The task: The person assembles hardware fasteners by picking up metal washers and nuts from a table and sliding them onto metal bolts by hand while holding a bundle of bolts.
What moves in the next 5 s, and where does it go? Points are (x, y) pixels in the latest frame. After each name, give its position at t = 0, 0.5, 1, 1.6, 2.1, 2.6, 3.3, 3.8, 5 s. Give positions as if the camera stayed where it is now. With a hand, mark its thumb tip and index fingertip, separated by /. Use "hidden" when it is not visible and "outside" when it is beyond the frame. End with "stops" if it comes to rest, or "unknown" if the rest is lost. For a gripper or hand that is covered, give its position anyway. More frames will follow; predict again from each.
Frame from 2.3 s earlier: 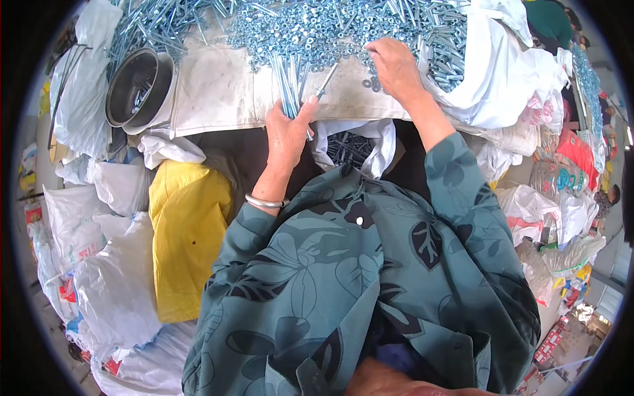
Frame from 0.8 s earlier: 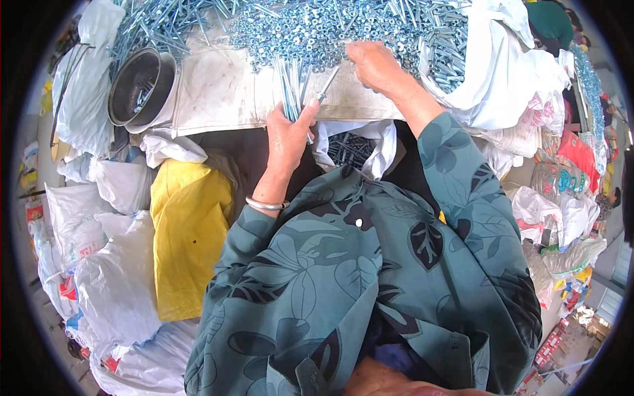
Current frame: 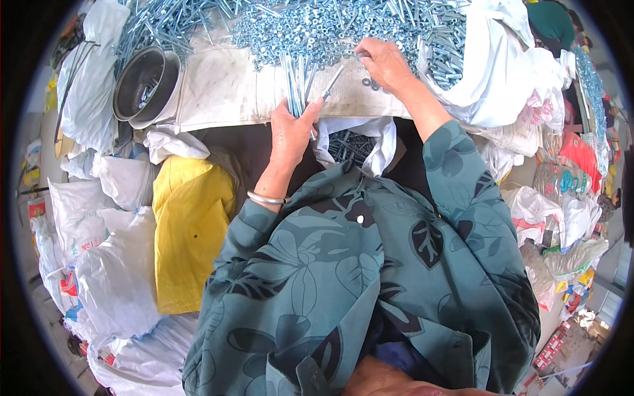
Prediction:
bundle of long silver bolts: (296, 88) (299, 89) (298, 87) (281, 90) (285, 86) (277, 62) (312, 40) (314, 43) (313, 34)
silver bolt with sleeve: (331, 83) (333, 85) (334, 85) (314, 81) (315, 77) (335, 72) (330, 71) stops
flat metal washer: (359, 53) (357, 56) (347, 68) (310, 86) (312, 84) hidden hidden (329, 77) (329, 74)
left hand: (321, 100)/(312, 108) (323, 101)/(315, 109) (323, 101)/(312, 107) (305, 94)/(300, 102) (306, 91)/(304, 96) (304, 66)/(301, 70) (334, 56)/(321, 53) stops
right hand: (364, 59)/(359, 51) (361, 61)/(362, 52) (353, 72)/(350, 62) (342, 60)/(340, 56) (317, 78)/(312, 83) (335, 60)/(336, 60) (322, 78)/(319, 59) (346, 61)/(345, 46) (353, 50)/(350, 39)

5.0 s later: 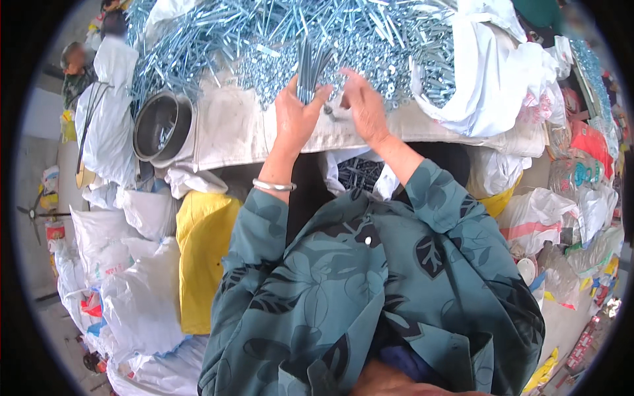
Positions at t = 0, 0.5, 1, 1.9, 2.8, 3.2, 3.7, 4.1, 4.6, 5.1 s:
bundle of long silver bolts: (308, 73) (307, 78) (294, 125) (334, 146) (346, 107) (349, 106) (355, 126) (333, 129) (330, 129) (338, 127)
silver bolt with sleeve: (329, 109) (327, 106) (349, 190) hidden hidden hidden hidden hidden hidden hidden
short metal sleeve: hidden hidden hidden hidden hidden hidden hidden hidden (420, 69) (375, 121)
left hand: (329, 90)/(318, 87) (329, 90)/(318, 89) (327, 145)/(324, 140) (357, 168)/(352, 162) (351, 125)/(345, 104) (369, 127)/(359, 108) (374, 148)/(370, 148) (360, 146)/(356, 153) (355, 146)/(347, 151) (359, 148)/(353, 156)
right hand: (347, 84)/(345, 71) (326, 112)/(322, 103) (344, 176)/(335, 186) (366, 157)/(365, 129) (323, 110)/(326, 104) (333, 97)/(334, 97) (368, 128)/(375, 130) (419, 80)/(418, 79) (425, 75)/(420, 66) (382, 115)/(381, 105)

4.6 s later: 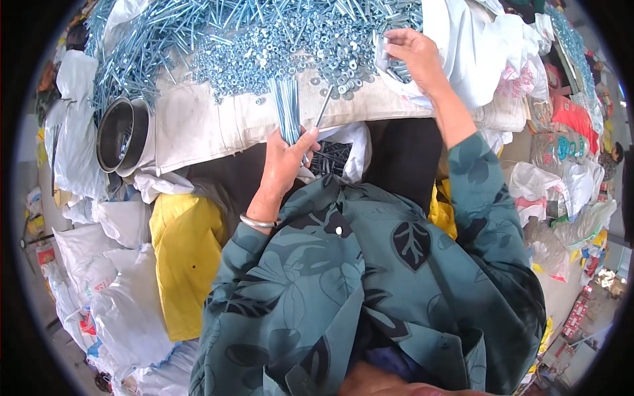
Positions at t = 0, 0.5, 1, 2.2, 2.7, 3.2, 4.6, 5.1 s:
bundle of long silver bolts: (288, 114) (296, 111) (245, 113) (242, 116) (264, 117) (257, 118) (242, 114) (245, 114)
long silver bolt: (323, 109) (330, 112) (277, 96) (274, 100) (299, 107) (291, 107) (273, 100) (278, 104)
short metal sleeve: (385, 42) (335, 101) (277, 105) (273, 108) (296, 115) (289, 115) (272, 108) (276, 111)
flat metal washer: hidden hidden hidden (306, 77) (306, 85) (291, 104) hidden hidden
left hand: (316, 130)/(309, 136) (320, 132)/(315, 141) (274, 118)/(277, 128) (271, 121)/(272, 130) (291, 130)/(282, 138) (286, 129)/(277, 138) (269, 124)/(267, 133) (273, 125)/(271, 136)
right hand: (391, 49)/(386, 39) (342, 94)/(341, 84) (322, 75)/(320, 74) (312, 81)/(310, 76) (307, 91)/(304, 81) (309, 86)/(300, 79) (278, 54)/(277, 54) (291, 68)/(288, 64)

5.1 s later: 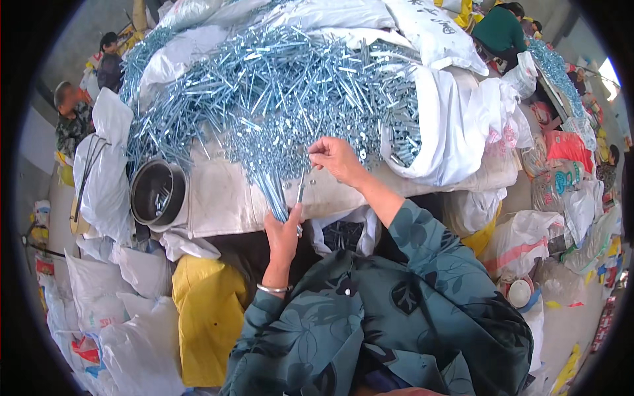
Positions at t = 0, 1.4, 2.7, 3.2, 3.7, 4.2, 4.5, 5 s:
bundle of long silver bolts: (273, 195) (264, 187) (281, 148) (292, 147) (298, 148) stops
long silver bolt: (301, 188) (319, 169) (312, 176) (317, 178) (319, 178) (319, 179) (319, 179) (318, 173)
short metal sleeve: (300, 194) (316, 178) (314, 179) (319, 183) stops
left hand: (298, 206)/(295, 215) (289, 190)/(291, 196) (307, 160)/(297, 162) (313, 158)/(307, 155) (320, 160)/(311, 156) stops
right hand: (311, 156)/(309, 153) (323, 160)/(319, 156) (409, 358)/(378, 332) (325, 162)/(310, 159) (333, 156)/(323, 144) (331, 158)/(327, 141) (332, 163)/(327, 145) (318, 180)/(319, 176)

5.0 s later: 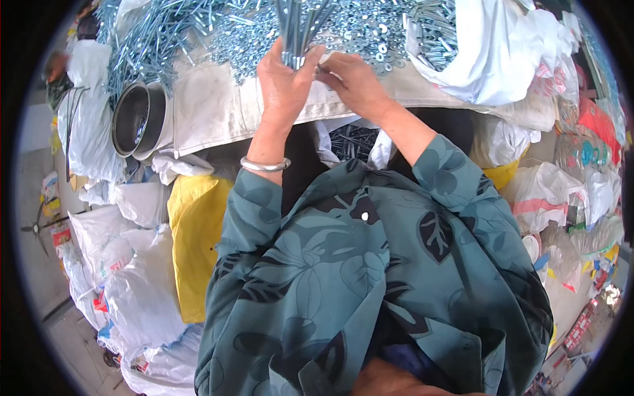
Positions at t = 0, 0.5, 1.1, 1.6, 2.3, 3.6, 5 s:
bundle of long silver bolts: (295, 36) (281, 46) (302, 76) (306, 100) (305, 99) (272, 103) (287, 98)
long silver bolt: (321, 68) (333, 85) hidden hidden hidden hidden hidden
long silver bolt: hidden hidden (339, 75) (346, 99) (342, 96) (307, 97) (323, 92)
short metal sleeve: hidden hidden hidden (413, 37) (345, 91) (306, 100) (320, 99)
flat metal washer: hidden hidden hidden hidden hidden (317, 72) (323, 90)
left hand: (321, 50)/(310, 46) (311, 56)/(306, 63) (329, 92)/(317, 98) (335, 117)/(325, 122) (333, 114)/(324, 117) (296, 109)/(294, 115) (312, 107)/(306, 115)
right hand: (321, 78)/(323, 73) (341, 105)/(347, 102) (421, 60)/(417, 59) (415, 50)/(415, 33) (358, 88)/(355, 76) (321, 81)/(317, 74) (350, 67)/(347, 63)

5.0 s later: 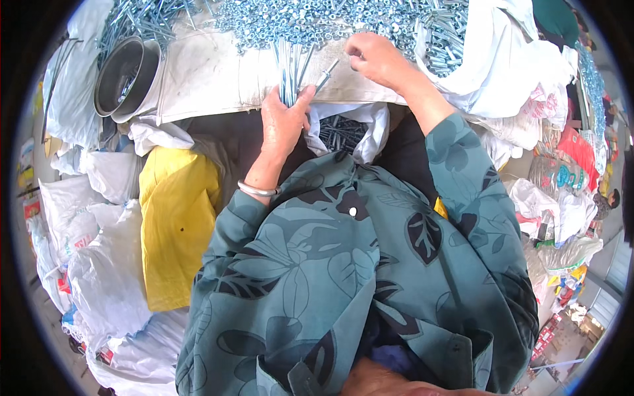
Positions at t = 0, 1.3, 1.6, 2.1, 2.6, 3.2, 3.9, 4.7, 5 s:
bundle of long silver bolts: (288, 75) (260, 44) (293, 26) (309, 19) (309, 18) (313, 18) (314, 19) (316, 15) (299, 31)
long silver bolt: (326, 76) (337, 55) (334, 57) (327, 61) (328, 64) (331, 64) (331, 64) (331, 61) hidden
short metal sleeve: (322, 82) (333, 62) (332, 65) (331, 70) (330, 71) (333, 71) (333, 71) hidden hidden
left hand: (313, 88)/(303, 97) (296, 49)/(294, 58) (327, 43)/(323, 44) (338, 38)/(327, 39) (340, 37)/(324, 40) (341, 37)/(325, 39) (343, 36)/(328, 38) (343, 34)/(332, 38) (331, 46)/(319, 55)
right hand: (356, 57)/(354, 53) (340, 39)/(342, 40) (319, 64)/(316, 49) (331, 54)/(331, 36) (364, 37)/(348, 24) (358, 39)/(348, 27) (338, 55)/(343, 32) (325, 74)/(336, 70) (405, 59)/(409, 53)

